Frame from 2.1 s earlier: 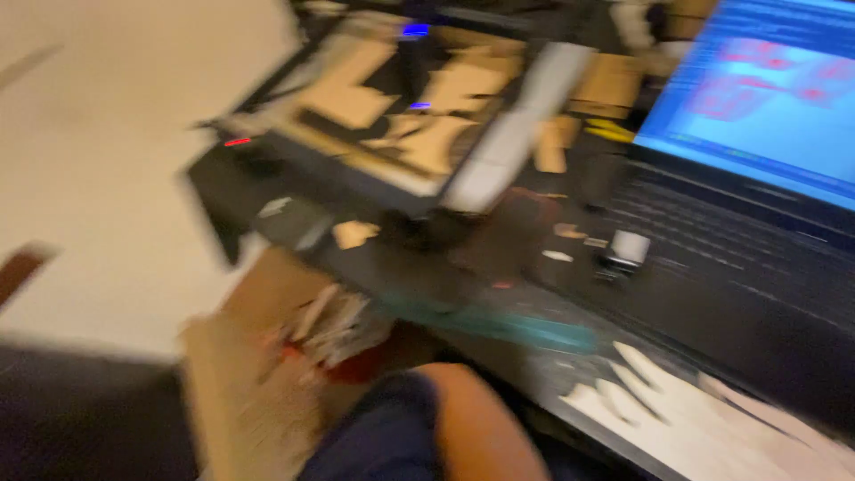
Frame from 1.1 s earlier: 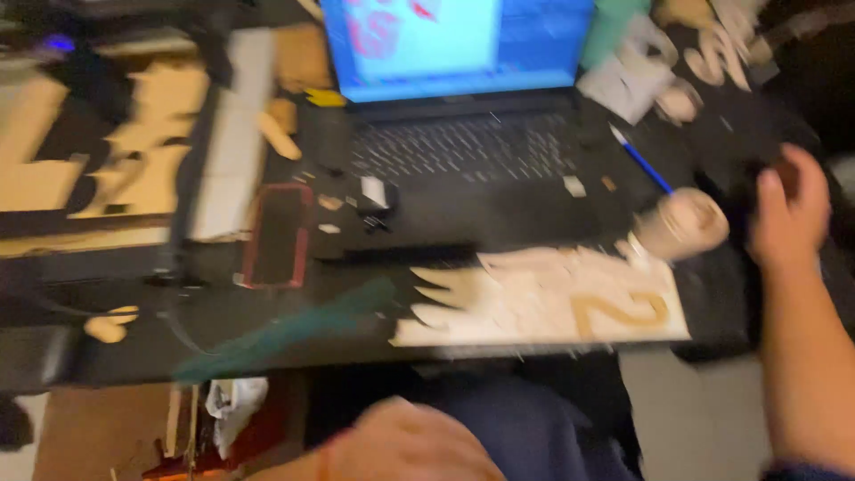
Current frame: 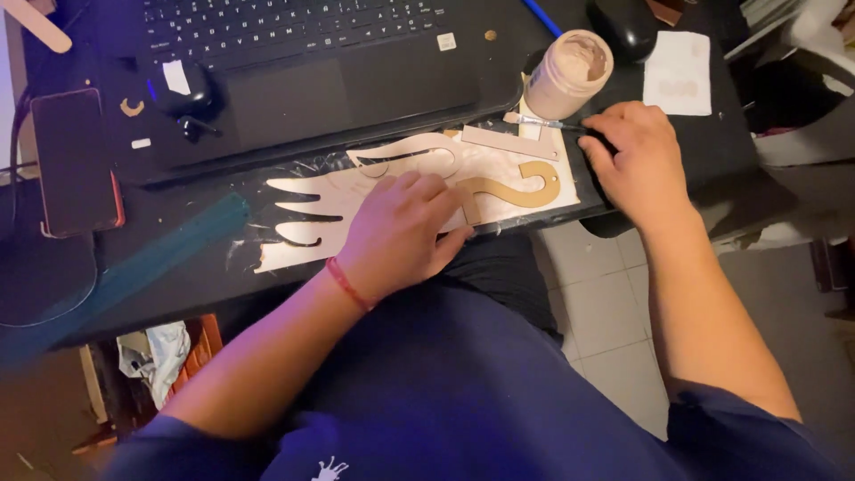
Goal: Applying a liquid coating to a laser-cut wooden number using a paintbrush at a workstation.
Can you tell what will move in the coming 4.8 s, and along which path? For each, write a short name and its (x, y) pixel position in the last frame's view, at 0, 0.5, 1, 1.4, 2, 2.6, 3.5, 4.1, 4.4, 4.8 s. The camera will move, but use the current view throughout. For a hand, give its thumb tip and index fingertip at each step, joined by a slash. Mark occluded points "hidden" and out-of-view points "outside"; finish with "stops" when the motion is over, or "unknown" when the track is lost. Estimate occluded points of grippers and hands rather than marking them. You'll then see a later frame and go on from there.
wooden number 2 cutout: (510, 195) (510, 195) (507, 197) (497, 200) (498, 198) (492, 196) (507, 216) (504, 222) stops
black-handled paintbrush: (577, 128) (671, 121) (781, 9) (670, 32) (686, 22) (744, 113) (716, 269) (696, 298) (691, 307) (711, 302)
left hand: (466, 231)/(462, 200) (476, 227)/(467, 184) (474, 229)/(459, 189) (471, 227)/(467, 177) (473, 231)/(469, 172) (457, 205)/(469, 187) (437, 234)/(452, 215) (428, 244)/(441, 225) (426, 245)/(436, 226) (422, 246)/(433, 228)
right hand: (587, 137)/(589, 123) (660, 144)/(662, 134) (729, 18)/(713, 15) (623, 31)/(629, 31) (636, 29)/(637, 36) (770, 111)/(778, 110) (695, 277)/(735, 257) (655, 288)/(695, 281) (657, 306)/(693, 299) (678, 294)/(715, 298)

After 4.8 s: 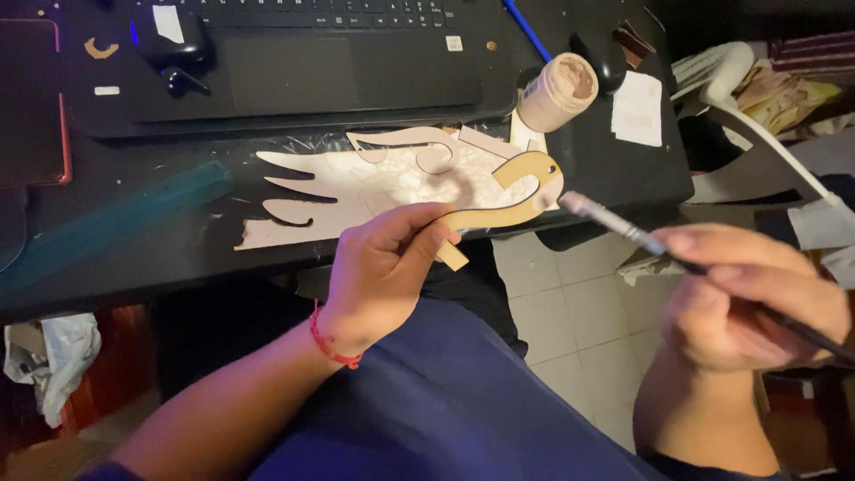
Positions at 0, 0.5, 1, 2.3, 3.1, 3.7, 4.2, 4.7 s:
wooden number 2 cutout: (502, 216) (501, 222) (506, 234) (505, 250) (508, 256) (498, 233) (500, 216) (494, 218)
black-handled paintbrush: (715, 278) (702, 271) (704, 256) (726, 221) (702, 213) (694, 280) (649, 289) (658, 290)
left hand: (441, 225)/(448, 209) (441, 231)/(450, 214) (442, 239)/(453, 224) (440, 251)/(453, 235) (444, 256)/(456, 239) (439, 244)/(449, 227) (456, 244)/(454, 220) (449, 241)/(448, 224)
right hand: (690, 269)/(719, 273) (661, 263)/(679, 255) (672, 256)/(698, 252) (739, 237)/(743, 222) (698, 225)/(718, 214) (693, 297)/(718, 286) (623, 271)/(638, 259) (625, 269)/(648, 271)

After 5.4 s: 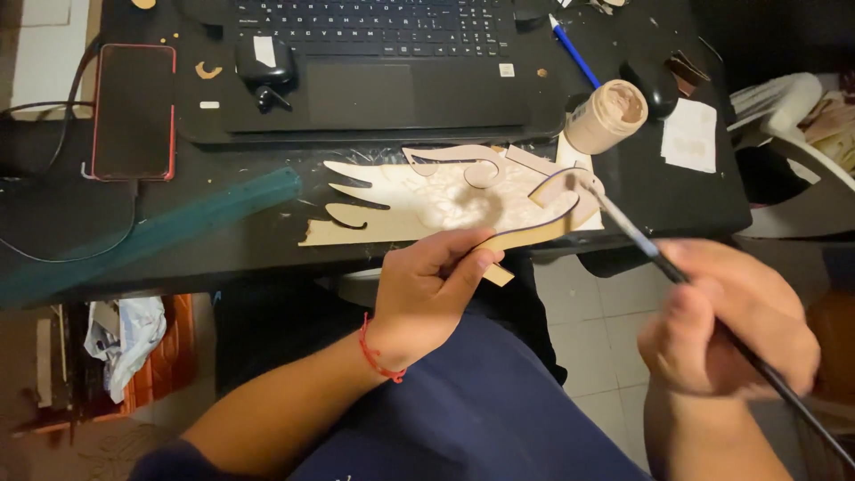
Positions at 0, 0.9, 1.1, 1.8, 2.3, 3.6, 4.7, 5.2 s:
wooden number 2 cutout: (537, 234) (531, 233) (531, 236) (528, 236) (522, 238) stops
black-handled paintbrush: (708, 307) (679, 315) (700, 341) (663, 343) (694, 349) (640, 339) (724, 348) (726, 340)
left hand: (485, 253)/(489, 236) (482, 256)/(485, 238) (480, 256)/(483, 237) (479, 259)/(481, 240) (472, 256)/(476, 238) (464, 252)/(472, 236) stops
right hand: (681, 298)/(703, 302) (648, 292)/(657, 288) (663, 315)/(669, 308) (627, 308)/(636, 304) (645, 315)/(656, 310) (611, 318)/(621, 311) (691, 354)/(716, 337) (683, 341)/(704, 324)

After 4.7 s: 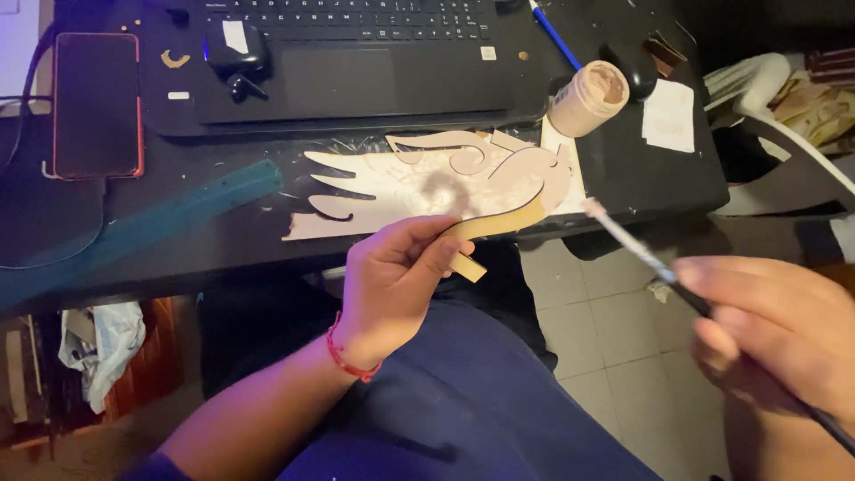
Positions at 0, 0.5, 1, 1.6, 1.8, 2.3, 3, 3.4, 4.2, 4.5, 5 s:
wooden number 2 cutout: (505, 223) (512, 223) (509, 225) (511, 222) (512, 221) (517, 227) (520, 241) (519, 244) (512, 228) stops
black-handled paintbrush: (721, 323) (724, 315) (681, 334) (727, 310) (728, 298) (738, 286) (743, 218) (731, 204) (630, 323) (624, 327) (668, 314)
left hand: (454, 239)/(459, 220) (457, 240)/(461, 222) (460, 241)/(462, 223) (460, 240)/(463, 222) (461, 239)/(463, 222) (461, 246)/(465, 228) (465, 254)/(471, 234) (461, 253)/(470, 237) stops
right hand: (690, 331)/(714, 313) (681, 319)/(703, 301) (630, 310)/(649, 296) (696, 313)/(697, 291) (715, 304)/(736, 296) (712, 287)/(739, 267) (723, 196)/(703, 199) (735, 176)/(718, 186) (607, 311)/(636, 323) (606, 305)/(628, 320) (642, 299)/(667, 312)

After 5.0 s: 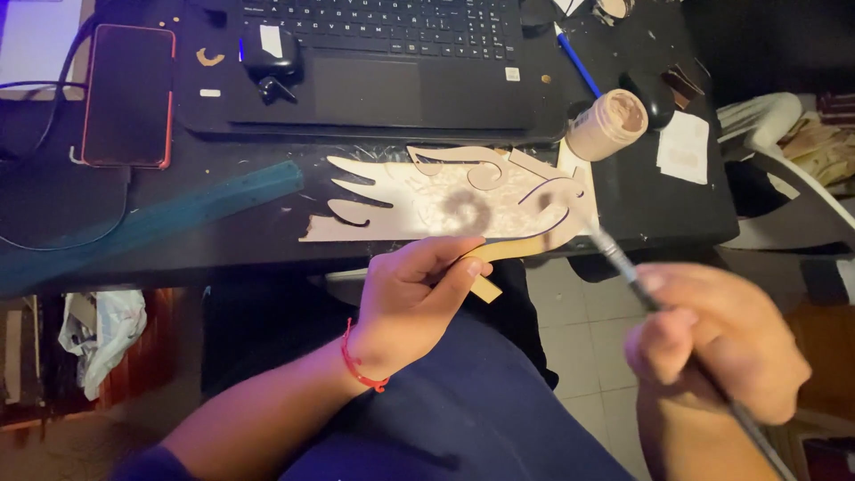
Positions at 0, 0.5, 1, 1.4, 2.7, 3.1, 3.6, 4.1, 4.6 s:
wooden number 2 cutout: (529, 246) (519, 235) (476, 206) (452, 188) (530, 192) (527, 192) stops
black-handled paintbrush: (681, 341) (796, 155) (723, 81) (699, 88) (678, 259) (698, 267) (681, 265) (683, 275) (705, 291)
left hand: (471, 263)/(481, 245) (466, 250)/(472, 232) (451, 234)/(451, 210) (433, 227)/(429, 213) (500, 233)/(499, 223) (496, 233)/(497, 226) (494, 233)/(494, 235) (491, 235)/(492, 227) (489, 237)/(489, 228)
right hand: (657, 324)/(680, 338) (809, 155)/(807, 157) (690, 86)/(695, 87) (665, 97)/(671, 97) (657, 252)/(681, 247) (674, 262)/(694, 251) (656, 248)/(672, 246) (652, 250)/(661, 248) (672, 269)/(688, 263)

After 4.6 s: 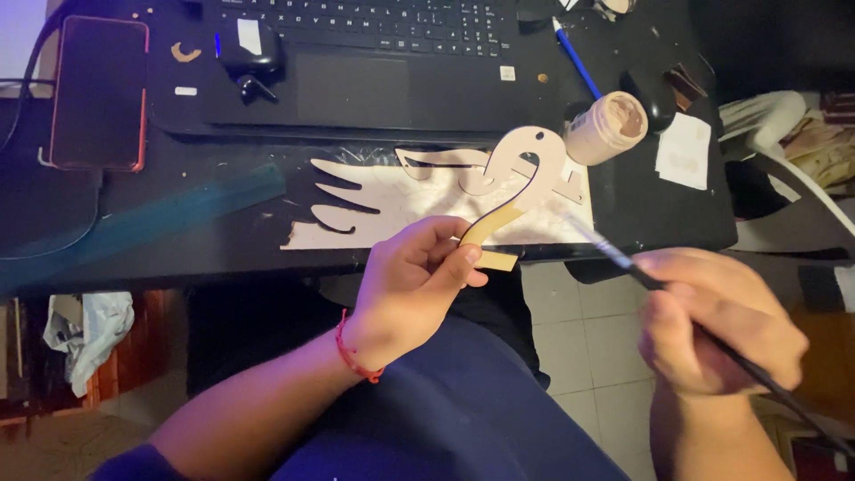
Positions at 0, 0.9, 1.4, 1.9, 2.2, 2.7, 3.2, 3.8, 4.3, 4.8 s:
wooden number 2 cutout: (509, 211) (514, 218) (507, 208) (456, 231) (456, 219) (457, 208) (529, 191) (548, 193) (541, 196) (538, 194)
black-handled paintbrush: (695, 322) (702, 321) (763, 251) (718, 109) (707, 108) (771, 107) (735, 246) (689, 274) (680, 297) (664, 320)
left hand: (473, 253)/(474, 243) (474, 258)/(472, 242) (474, 247)/(472, 234) (453, 248)/(452, 242) (452, 251)/(448, 242) (456, 246)/(450, 238) (502, 242)/(498, 240) (508, 241)/(497, 257) (501, 243)/(485, 261) (500, 242)/(490, 256)
right hand: (661, 298)/(679, 291) (665, 303)/(695, 301) (792, 259)/(764, 255) (684, 105)/(687, 115) (666, 104)/(671, 113) (760, 90)/(757, 106) (763, 253)/(762, 244) (665, 259)/(676, 256) (646, 279)/(658, 277) (627, 290)/(643, 289)

